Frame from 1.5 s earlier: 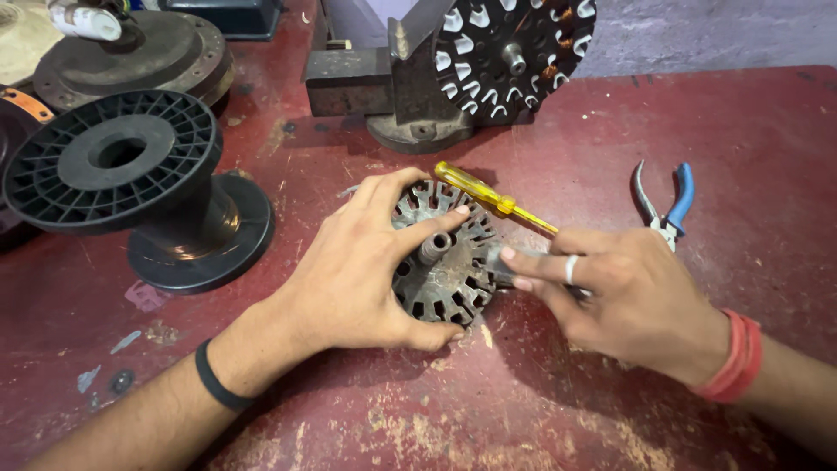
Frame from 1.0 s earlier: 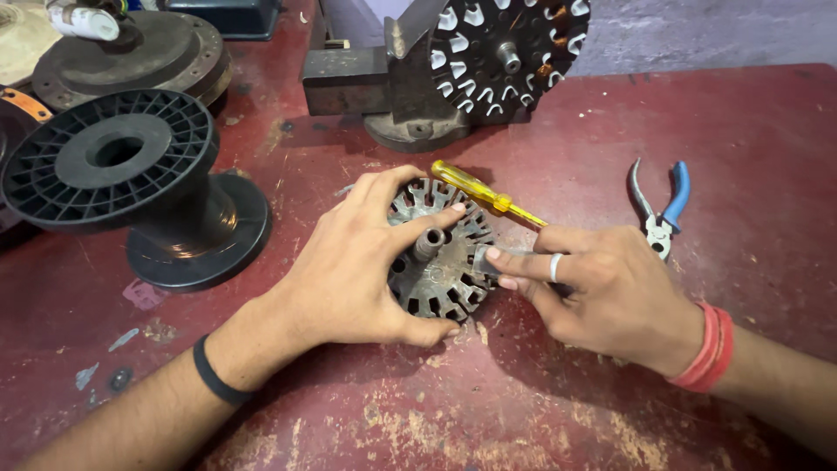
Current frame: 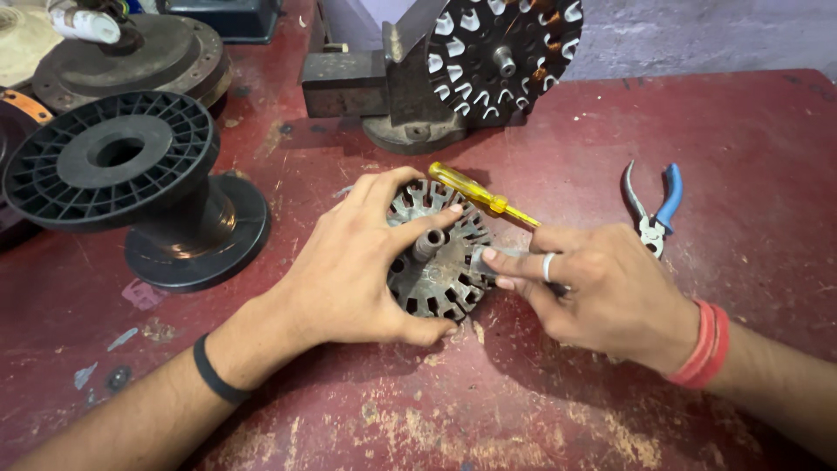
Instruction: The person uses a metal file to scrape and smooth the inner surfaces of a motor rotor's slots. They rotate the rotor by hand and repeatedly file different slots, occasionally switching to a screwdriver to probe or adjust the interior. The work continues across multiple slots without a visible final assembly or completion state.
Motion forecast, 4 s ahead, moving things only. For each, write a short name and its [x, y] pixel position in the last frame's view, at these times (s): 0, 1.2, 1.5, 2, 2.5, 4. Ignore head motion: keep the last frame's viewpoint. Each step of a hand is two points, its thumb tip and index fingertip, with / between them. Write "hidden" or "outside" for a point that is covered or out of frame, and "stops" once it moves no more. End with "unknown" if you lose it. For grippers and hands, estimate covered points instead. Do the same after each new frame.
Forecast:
flat metal file with shiny tip: [514, 266] [523, 281] [520, 283] [512, 283] [509, 278] [517, 290]
left hand: [440, 329]/[456, 212] [459, 329]/[439, 203] [459, 326]/[440, 201] [462, 325]/[441, 214] [461, 304]/[451, 200] [461, 330]/[497, 229]
right hand: [522, 286]/[491, 264] [526, 302]/[494, 266] [518, 303]/[491, 269] [503, 306]/[480, 269] [497, 296]/[485, 265] [523, 310]/[493, 279]

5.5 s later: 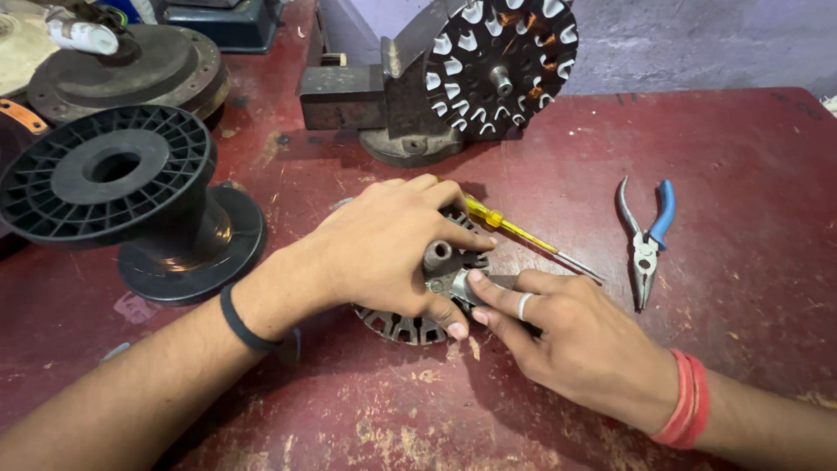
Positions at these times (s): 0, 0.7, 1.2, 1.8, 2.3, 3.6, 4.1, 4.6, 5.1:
flat metal file with shiny tip: [494, 304] [512, 304] [509, 307] [512, 307] [504, 297] [523, 274] [521, 269] [519, 274] [537, 277]
left hand: [449, 340]/[482, 245] [454, 342]/[485, 243] [451, 341]/[486, 243] [456, 342]/[488, 243] [455, 338]/[483, 245] [461, 335]/[477, 244] [464, 329]/[479, 234] [455, 334]/[478, 239] [451, 339]/[483, 240]
right hand: [487, 323]/[470, 282] [516, 323]/[488, 282] [515, 327]/[482, 288] [512, 325]/[478, 286] [504, 315]/[483, 283] [514, 293]/[496, 247] [513, 282]/[491, 242] [507, 288]/[488, 243] [515, 280]/[520, 261]

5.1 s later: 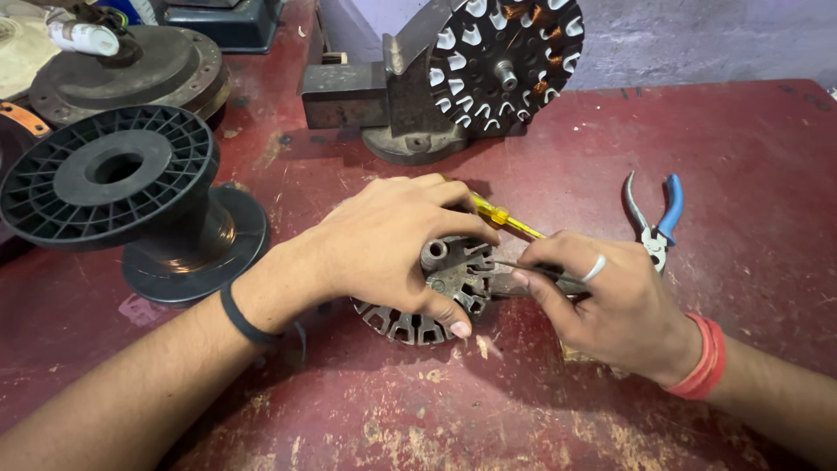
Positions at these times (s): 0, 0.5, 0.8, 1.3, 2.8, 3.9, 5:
flat metal file with shiny tip: [543, 273] [525, 290] [516, 294] [510, 295] [522, 286] [512, 304] [494, 318]
left hand: [457, 338]/[488, 237] [462, 336]/[486, 238] [466, 337]/[487, 236] [467, 339]/[493, 241] [450, 223]/[477, 150] [452, 212]/[440, 228] [452, 213]/[448, 228]
right hand: [521, 277]/[525, 258] [516, 316]/[499, 285] [522, 317]/[484, 278] [509, 310]/[481, 278] [521, 303]/[483, 269] [506, 317]/[470, 280] [484, 318]/[456, 287]

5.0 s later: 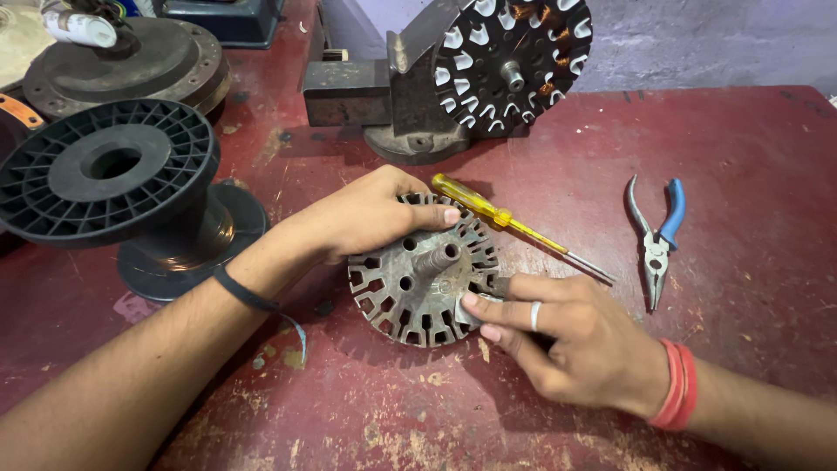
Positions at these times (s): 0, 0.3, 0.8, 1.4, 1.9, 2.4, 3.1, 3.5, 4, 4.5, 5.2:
flat metal file with shiny tip: [502, 323] [504, 308] [540, 286] [587, 220] [524, 356] [544, 366] stops
dark rusty flat file: [502, 285] [502, 285] [502, 285] [502, 285] [502, 285] [530, 284] [544, 290] [517, 304] [536, 284] [527, 291] [525, 296]
right hand: [487, 321]/[459, 290] [490, 316]/[461, 286] [525, 291]/[508, 261] [604, 222]/[610, 199] [509, 361]/[529, 349] [523, 299]/[510, 256] [524, 290]/[517, 274] [498, 312]/[487, 279] [510, 286]/[502, 258] [494, 294]/[485, 273] [492, 293]/[484, 274]

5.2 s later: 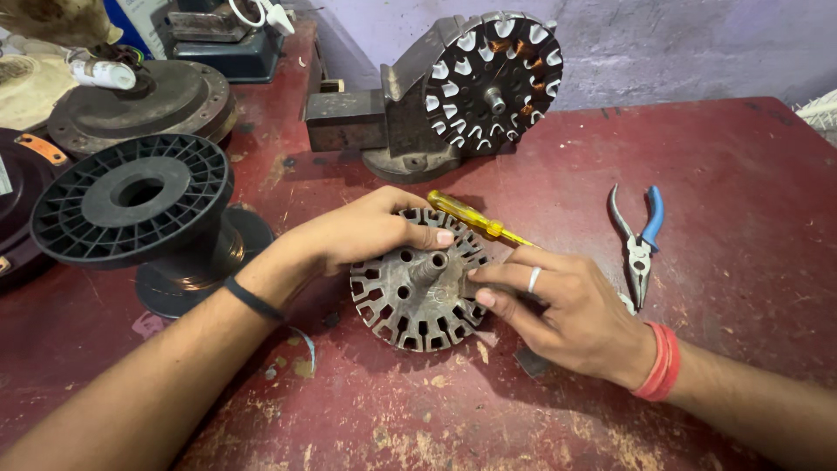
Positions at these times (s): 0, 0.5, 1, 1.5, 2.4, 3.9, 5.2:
dark rusty flat file: [513, 294] [530, 276] [499, 287] [504, 286] [498, 272] [501, 265] [497, 262]
left hand: [448, 240]/[452, 236] [459, 246]/[467, 230] [460, 248]/[465, 225] [461, 248]/[469, 224] [460, 247]/[468, 223] [454, 244]/[458, 228] [457, 243]/[461, 229]
right hand: [485, 297]/[477, 279] [500, 280]/[495, 258] [477, 293]/[476, 279] [480, 295]/[479, 283] [466, 285]/[470, 270] [467, 277]/[470, 267] [470, 276]/[469, 267]

